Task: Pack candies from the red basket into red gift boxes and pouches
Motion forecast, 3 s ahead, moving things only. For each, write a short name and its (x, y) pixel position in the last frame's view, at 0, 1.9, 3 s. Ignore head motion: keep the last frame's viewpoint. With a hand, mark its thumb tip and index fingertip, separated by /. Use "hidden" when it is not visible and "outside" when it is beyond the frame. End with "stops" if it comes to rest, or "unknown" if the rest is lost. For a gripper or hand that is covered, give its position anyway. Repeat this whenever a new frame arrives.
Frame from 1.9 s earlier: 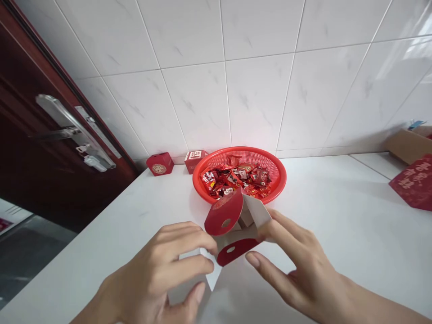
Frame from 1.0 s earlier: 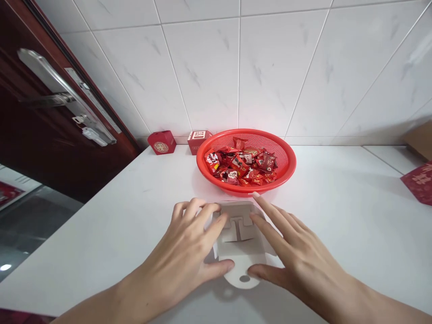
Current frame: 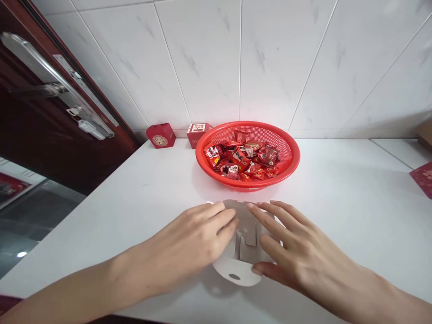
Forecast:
red gift box with white interior: (240, 245) (237, 253) (243, 231)
left hand: (216, 230)/(230, 233) (227, 242)/(234, 253) unknown
right hand: (252, 257)/(268, 249) (250, 260)/(253, 244) (266, 235)/(263, 219)

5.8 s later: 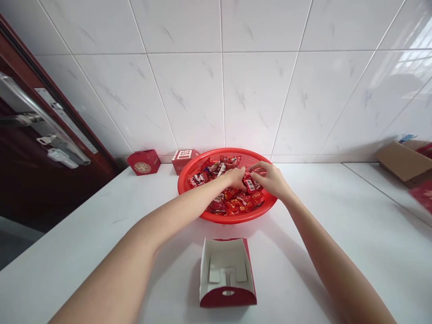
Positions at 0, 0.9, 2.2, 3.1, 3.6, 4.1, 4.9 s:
left hand: (245, 191)/(245, 177) (244, 189)/(250, 179) (244, 192)/(246, 186) (238, 191)/(239, 187) (237, 192)/(241, 191) (239, 200)/(241, 193) (246, 177)/(245, 176)
right hand: (252, 173)/(250, 172) (252, 172)/(250, 172) (254, 172)/(252, 171) (256, 193)/(246, 187) (259, 183)/(244, 179) (252, 177)/(248, 168) (251, 171)/(255, 164)

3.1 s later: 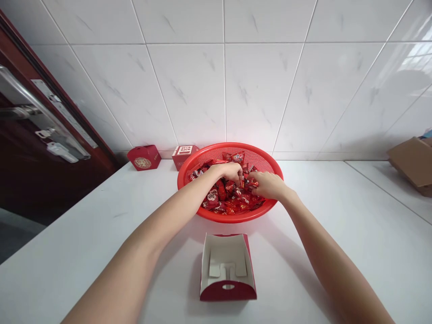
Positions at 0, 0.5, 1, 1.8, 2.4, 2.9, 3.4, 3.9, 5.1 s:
dark red wrapped candy: hidden hidden (253, 171) (257, 168) (258, 163) (257, 161) (259, 158) (263, 158) (264, 160)
left hand: (238, 188)/(240, 183) (237, 189)/(241, 187) (240, 196)/(241, 189) (247, 174)/(246, 173) (252, 159)/(247, 158) (254, 156)/(249, 155) (252, 153)/(248, 151) (243, 165)/(239, 166) (243, 177)/(238, 173)
right hand: (256, 190)/(247, 184) (260, 180)/(245, 175) (253, 174)/(249, 164) (252, 167)/(257, 160) (252, 164)/(261, 161) (252, 163)/(261, 160) (256, 159)/(261, 157) (259, 156)/(264, 156) (259, 157)/(266, 157)

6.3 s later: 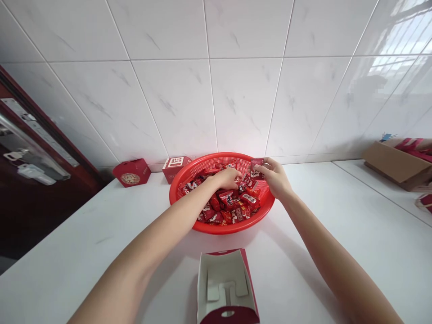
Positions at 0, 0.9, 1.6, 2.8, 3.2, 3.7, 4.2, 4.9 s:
left hand: (236, 189)/(241, 184) (244, 193)/(244, 192) (252, 197)/(252, 199) (253, 171)/(252, 166) (241, 190)/(245, 184) (231, 195)/(233, 192) (239, 187)/(232, 187) (244, 178)/(235, 177)

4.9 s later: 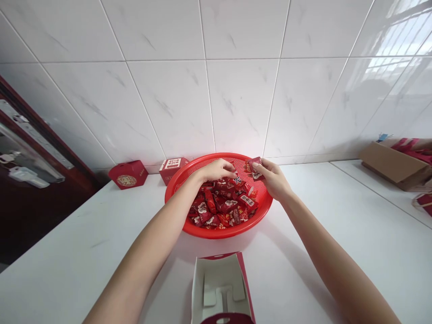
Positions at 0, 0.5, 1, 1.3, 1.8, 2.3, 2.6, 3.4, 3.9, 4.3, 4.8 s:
red wrapped candy with black and white label: hidden (239, 166) (239, 164) (241, 162) (243, 165) (248, 163) stops
left hand: (242, 179)/(233, 179) (247, 161)/(243, 163) (247, 154)/(242, 159) (247, 151)/(243, 158) (251, 164)/(246, 162) (237, 188)/(240, 181) (233, 176)/(240, 176) (232, 175)/(238, 176) (231, 182)/(238, 184) (230, 185)/(236, 187) (222, 200)/(228, 200)

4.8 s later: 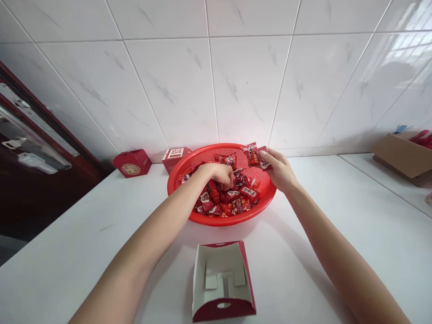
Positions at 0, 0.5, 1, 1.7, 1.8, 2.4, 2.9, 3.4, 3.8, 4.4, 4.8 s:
left hand: (225, 191)/(230, 191) (235, 198)/(232, 195) (228, 194)/(237, 195) (226, 205)/(237, 196) (227, 206)/(238, 196) (236, 174)/(242, 172) (233, 165)/(238, 164) (234, 200)/(243, 203) (239, 215)/(244, 205) (230, 179)/(248, 178) (226, 175)/(241, 175)

